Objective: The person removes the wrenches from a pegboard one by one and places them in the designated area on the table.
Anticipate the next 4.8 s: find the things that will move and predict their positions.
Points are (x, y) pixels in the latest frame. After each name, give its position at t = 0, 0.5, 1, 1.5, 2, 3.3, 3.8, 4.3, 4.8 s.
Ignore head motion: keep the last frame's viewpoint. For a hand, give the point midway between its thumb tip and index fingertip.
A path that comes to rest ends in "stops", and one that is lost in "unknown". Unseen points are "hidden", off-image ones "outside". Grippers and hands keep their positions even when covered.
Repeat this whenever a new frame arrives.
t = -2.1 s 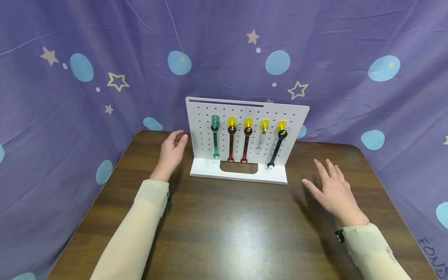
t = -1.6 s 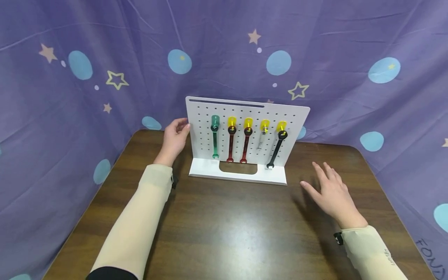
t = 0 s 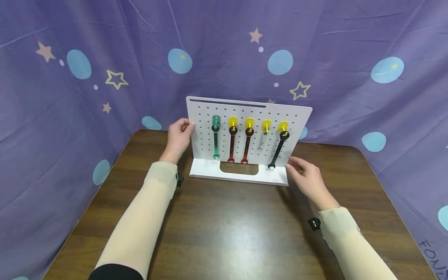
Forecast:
large black wrench: (279, 150) (279, 150) (278, 150) (278, 150) (278, 153) (278, 158) stops
right hand: (282, 162) (276, 155) (272, 150) (271, 150) (272, 153) stops

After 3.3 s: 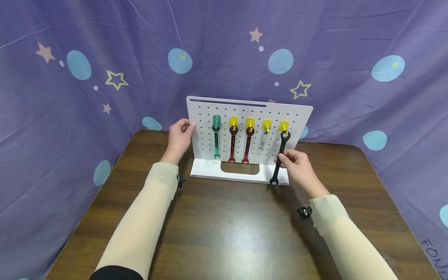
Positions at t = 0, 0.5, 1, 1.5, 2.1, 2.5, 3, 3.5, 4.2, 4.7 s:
large black wrench: (279, 158) (280, 159) (280, 159) (281, 159) (283, 161) (287, 164) (291, 168) (295, 172) (300, 177) (300, 182)
right hand: (273, 156) (273, 157) (273, 157) (273, 156) (275, 158) (279, 161) (284, 164) (288, 168) (292, 174) (293, 178)

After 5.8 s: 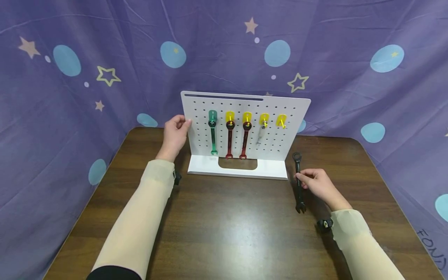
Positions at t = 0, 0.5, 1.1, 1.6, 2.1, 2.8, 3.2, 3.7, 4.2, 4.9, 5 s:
large black wrench: (299, 183) (299, 185) (301, 188) (300, 191) (302, 191) (301, 192) (301, 192) (301, 192) (301, 192) hidden hidden
right hand: (291, 176) (291, 178) (294, 182) (293, 185) (295, 186) (295, 185) (294, 176) (289, 168) (276, 159) (266, 146) (265, 145)

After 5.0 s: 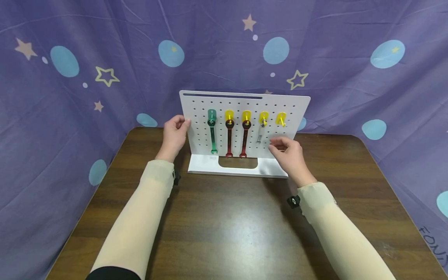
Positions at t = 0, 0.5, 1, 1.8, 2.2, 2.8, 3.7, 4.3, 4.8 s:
small silver wrench: (261, 132) (261, 132) (261, 133) (262, 137) (262, 139) (263, 143) stops
right hand: (265, 144) (260, 139) (256, 134) (257, 137) (257, 139) (258, 142) stops

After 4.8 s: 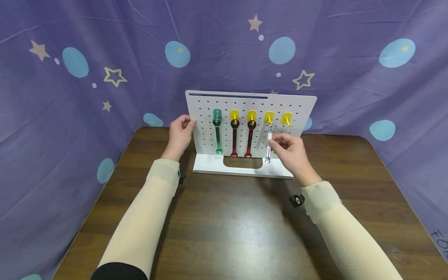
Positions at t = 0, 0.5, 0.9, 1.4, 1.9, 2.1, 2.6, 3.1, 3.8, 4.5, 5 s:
small silver wrench: (269, 143) (269, 143) (269, 143) (269, 143) (271, 145) (273, 145) (278, 149) (281, 152) (289, 156) (294, 160) (296, 161)
right hand: (265, 142) (264, 141) (264, 141) (265, 142) (267, 144) (268, 145) (272, 148) (276, 151) (284, 155) (290, 159) (291, 160)

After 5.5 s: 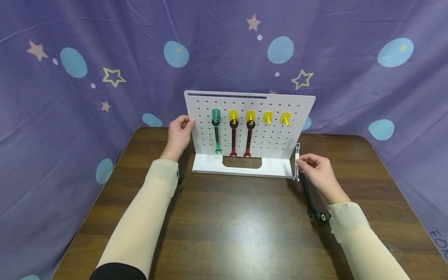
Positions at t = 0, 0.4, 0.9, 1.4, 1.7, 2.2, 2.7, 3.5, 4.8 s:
small silver wrench: (297, 162) (298, 164) (302, 169) (308, 174) (310, 176) (312, 180) stops
right hand: (292, 161) (293, 163) (298, 167) (303, 170) (305, 174) (307, 179) (308, 181) (308, 182) (310, 175)

